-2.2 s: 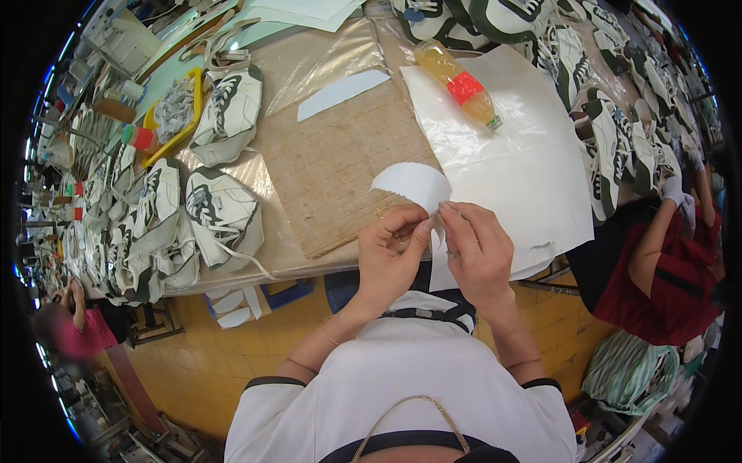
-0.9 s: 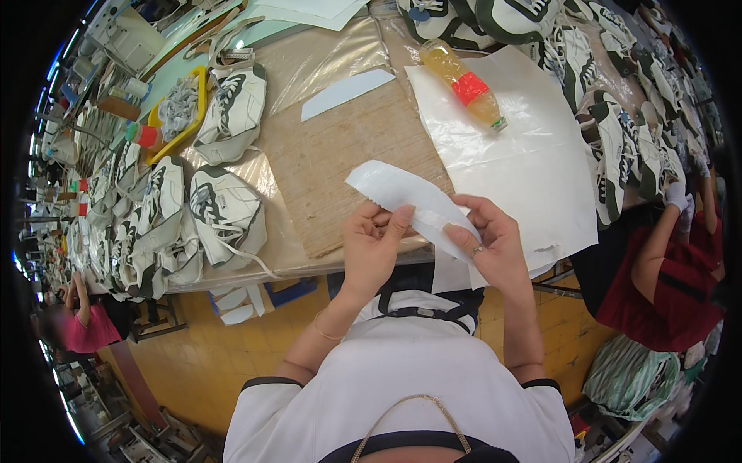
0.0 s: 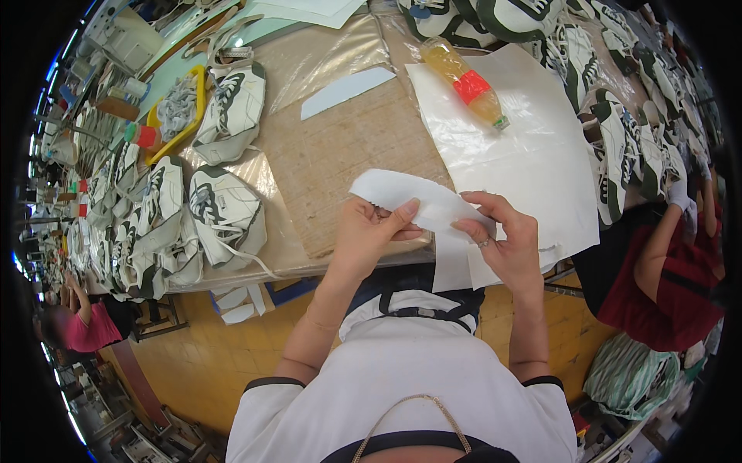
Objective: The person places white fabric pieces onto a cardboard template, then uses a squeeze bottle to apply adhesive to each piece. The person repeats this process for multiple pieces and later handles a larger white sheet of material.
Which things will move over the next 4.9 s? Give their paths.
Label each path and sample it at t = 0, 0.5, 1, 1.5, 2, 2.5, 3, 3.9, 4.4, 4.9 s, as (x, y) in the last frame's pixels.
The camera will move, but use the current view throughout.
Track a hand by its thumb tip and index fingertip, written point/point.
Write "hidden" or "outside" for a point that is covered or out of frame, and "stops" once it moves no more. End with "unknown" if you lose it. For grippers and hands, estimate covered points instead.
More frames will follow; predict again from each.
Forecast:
curved white fabric piece: (422, 201) (435, 200) (448, 193) (417, 213) (331, 40) (322, 37) stops
plastic bottle with red label: (465, 83) (465, 83) (465, 83) (465, 83) (465, 83) (465, 83) (465, 83) (400, 26) (395, 31) (395, 31)
glossy white backing sheet: (510, 162) (510, 162) (510, 162) (510, 162) (510, 162) (510, 162) (510, 162) (510, 162) (510, 162) (537, 169)
left hand: (410, 200)/(411, 197) (414, 193)/(424, 192) (440, 208)/(447, 193) (396, 186)/(406, 187) (296, 46)/(299, 52) (408, 194)/(396, 154) (403, 209)/(401, 176) (394, 221)/(393, 201) (415, 240)/(416, 218) (452, 263)/(457, 229)
right hand: (457, 225)/(466, 196) (468, 219)/(475, 194) (453, 235)/(466, 199) (446, 227)/(442, 213) (475, 210)/(483, 186) (454, 229)/(470, 197) (461, 222)/(478, 194) (418, 41)/(427, 20) (440, 129)/(469, 82) (498, 169)/(502, 167)

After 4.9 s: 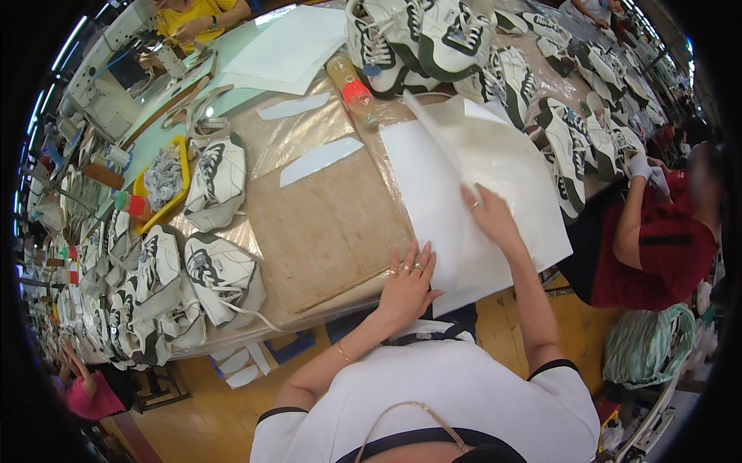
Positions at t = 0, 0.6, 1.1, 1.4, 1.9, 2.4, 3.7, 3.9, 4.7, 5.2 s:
glossy white backing sheet: (495, 188) (470, 187) (470, 187) (470, 187) (470, 187) (470, 187) (470, 187) (470, 187) hidden hidden
large white sheet: (290, 47) (290, 47) (294, 46) (283, 24) (374, 74) (463, 205) (615, 229) (596, 277) (510, 197) (468, 210)
large white sheet: hidden hidden (281, 50) (281, 50) (281, 50) (281, 50) (333, 93) (415, 170) hidden hidden
left hand: (438, 290)/(436, 258) (302, 85)/(295, 74) (272, 43)/(268, 53) outside (508, 143)/(531, 131) (500, 309)/(504, 288) (405, 92)/(413, 90) (534, 247)/(533, 228) (465, 234)/(461, 200) (409, 260)/(400, 223)
right hand: (461, 197)/(465, 195) (429, 235)/(448, 209) (426, 245)/(447, 212) (426, 182)/(430, 163) (515, 117)/(451, 88) (542, 232)/(515, 227) (657, 315)/(661, 309) (664, 313)/(668, 307) (613, 174)/(615, 152) (536, 235)/(539, 225)

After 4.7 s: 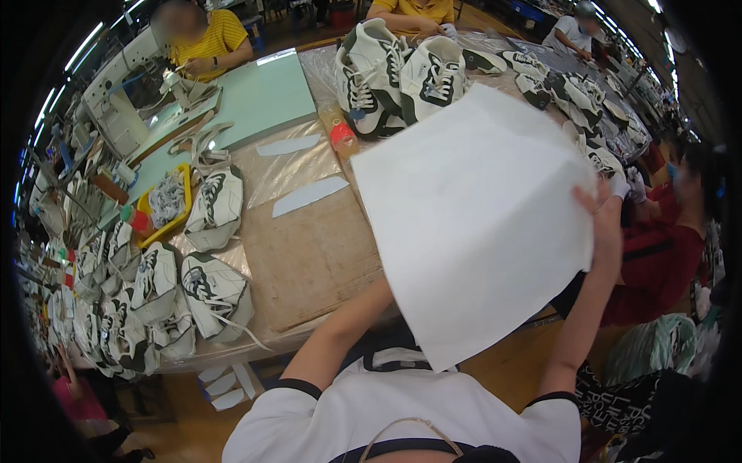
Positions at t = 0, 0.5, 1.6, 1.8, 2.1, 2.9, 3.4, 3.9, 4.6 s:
large white sheet: (475, 220) (441, 243) (441, 246) (437, 238) (435, 243) (442, 241) (435, 227) (438, 229) (411, 244)
left hand: (443, 263)/(439, 232) (388, 285)/(380, 252) (404, 287)/(394, 251) (403, 273)/(392, 237) (423, 286)/(423, 265) (525, 276)/(495, 279) (529, 270)/(505, 275) (504, 254)/(504, 253) (377, 202)/(384, 205)
right hand: (574, 189)/(577, 169) (513, 261)/(517, 252) (516, 306)/(519, 297) (520, 291)/(520, 286) (523, 300)/(518, 300) (529, 302)/(561, 284) (521, 278)/(521, 272) (521, 285)/(517, 282) (511, 287)/(506, 285)

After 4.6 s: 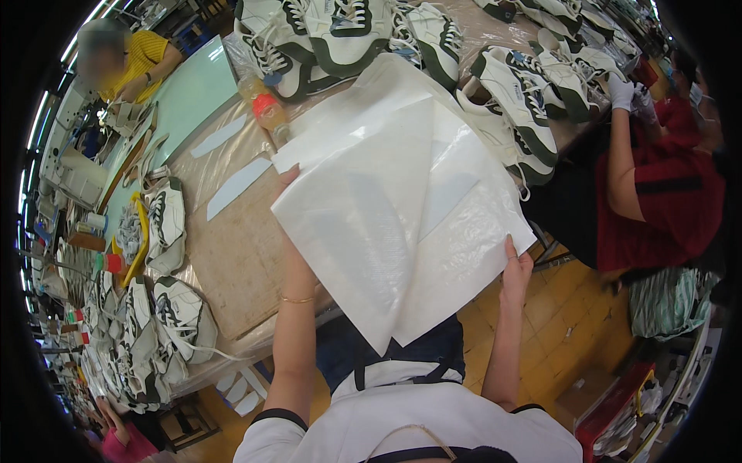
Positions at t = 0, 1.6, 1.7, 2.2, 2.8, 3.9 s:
large white sheet: (359, 214) (285, 219) (248, 218) (153, 245) (259, 171) (391, 194)
left hand: (296, 176)/(311, 177) (173, 253)/(194, 226) (133, 277)/(152, 242) (140, 316)/(158, 279) (184, 264)/(209, 225) (358, 213)/(331, 183)
right hand: (510, 237)/(504, 234) (405, 156)/(414, 130) (405, 153)/(415, 128) (412, 139)/(418, 137) (476, 98)/(458, 81) (348, 157)/(345, 150)

